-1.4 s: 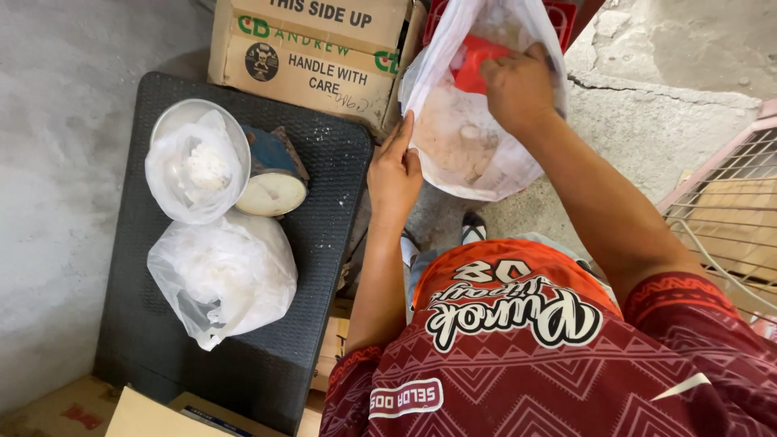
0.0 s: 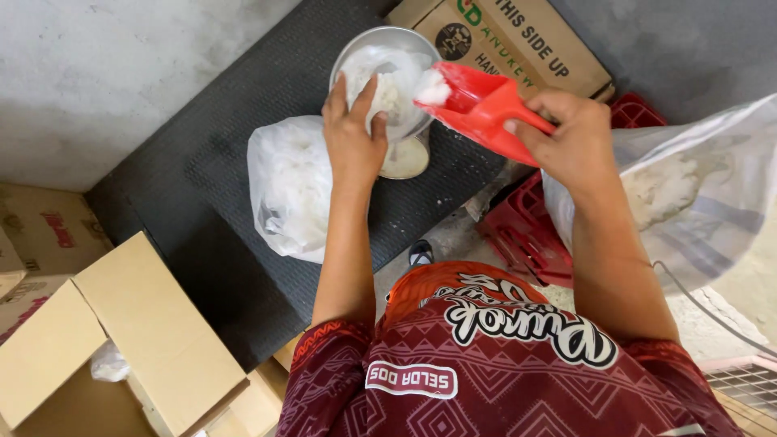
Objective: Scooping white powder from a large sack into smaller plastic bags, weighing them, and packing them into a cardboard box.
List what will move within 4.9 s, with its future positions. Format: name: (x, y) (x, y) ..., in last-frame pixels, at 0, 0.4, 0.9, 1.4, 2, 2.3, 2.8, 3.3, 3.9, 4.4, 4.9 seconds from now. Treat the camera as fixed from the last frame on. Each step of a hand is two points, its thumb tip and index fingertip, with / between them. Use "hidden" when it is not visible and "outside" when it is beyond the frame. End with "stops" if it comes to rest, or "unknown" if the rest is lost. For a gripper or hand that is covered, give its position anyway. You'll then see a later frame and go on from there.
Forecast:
red plastic scoop: (483, 109) (395, 64) (413, 54) (511, 52) (692, 137) (657, 122) (639, 134) (641, 140) (593, 202) (571, 185) (599, 175)
large white sack of powder: (674, 194) (674, 194) (674, 194) (674, 194) (674, 194) (626, 158) (629, 154) (627, 146) (649, 138) (656, 135) (669, 132)
small open plastic bag lining a bowl: (382, 87) (379, 74) (374, 62) (389, 36) stops
left hand: (380, 116)/(373, 77) (367, 101)/(363, 60) (371, 94)/(356, 52) (429, 92)/(397, 33) (551, 153)/(559, 109) (556, 141)/(551, 121) (558, 134)/(550, 124) (557, 134)/(554, 124) (567, 129)/(561, 118) (565, 135)/(556, 132) (559, 131)/(561, 115)
right hand: (512, 123)/(527, 115) (421, 64)/(414, 60) (436, 53)/(438, 51) (542, 87)/(562, 79) (722, 147)/(725, 140) (659, 138)/(661, 141) (672, 143)/(659, 144) (669, 140)/(659, 140) (607, 201)/(615, 191) (584, 183)/(597, 186) (627, 175)/(619, 183)

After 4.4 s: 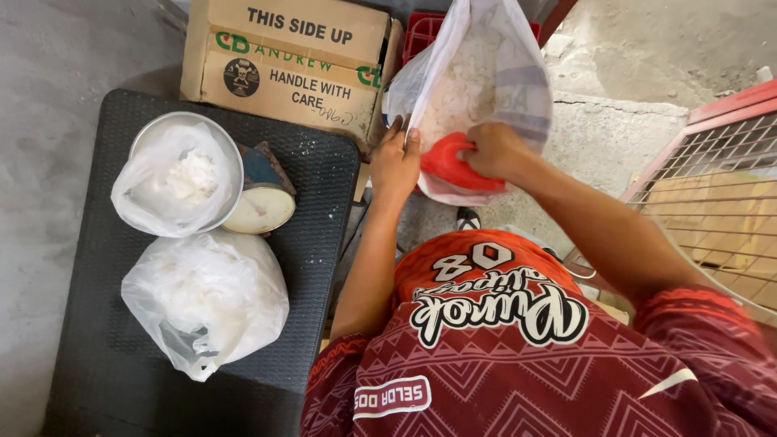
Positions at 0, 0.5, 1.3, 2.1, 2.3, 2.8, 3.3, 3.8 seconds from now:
red plastic scoop: (455, 163) (468, 142) (495, 144) (482, 139) (480, 133) (478, 135) (457, 143) (321, 171)
large white sack of powder: (476, 97) (482, 91) (476, 108) (479, 109) (479, 104) (477, 108) (460, 133) (460, 133)
left hand: (416, 132)/(411, 131) (409, 133)/(404, 116) (409, 137)/(405, 123) (414, 139)/(409, 136) (413, 140)/(408, 133) (412, 147)/(407, 137) (360, 131)/(353, 106) (256, 186)/(231, 160)
right hand: (463, 156)/(476, 150) (488, 130)/(487, 140) (510, 143)/(518, 135) (499, 143)/(507, 130) (498, 138)/(508, 131) (499, 147)/(510, 137) (489, 163)/(501, 159) (352, 185)/(366, 174)

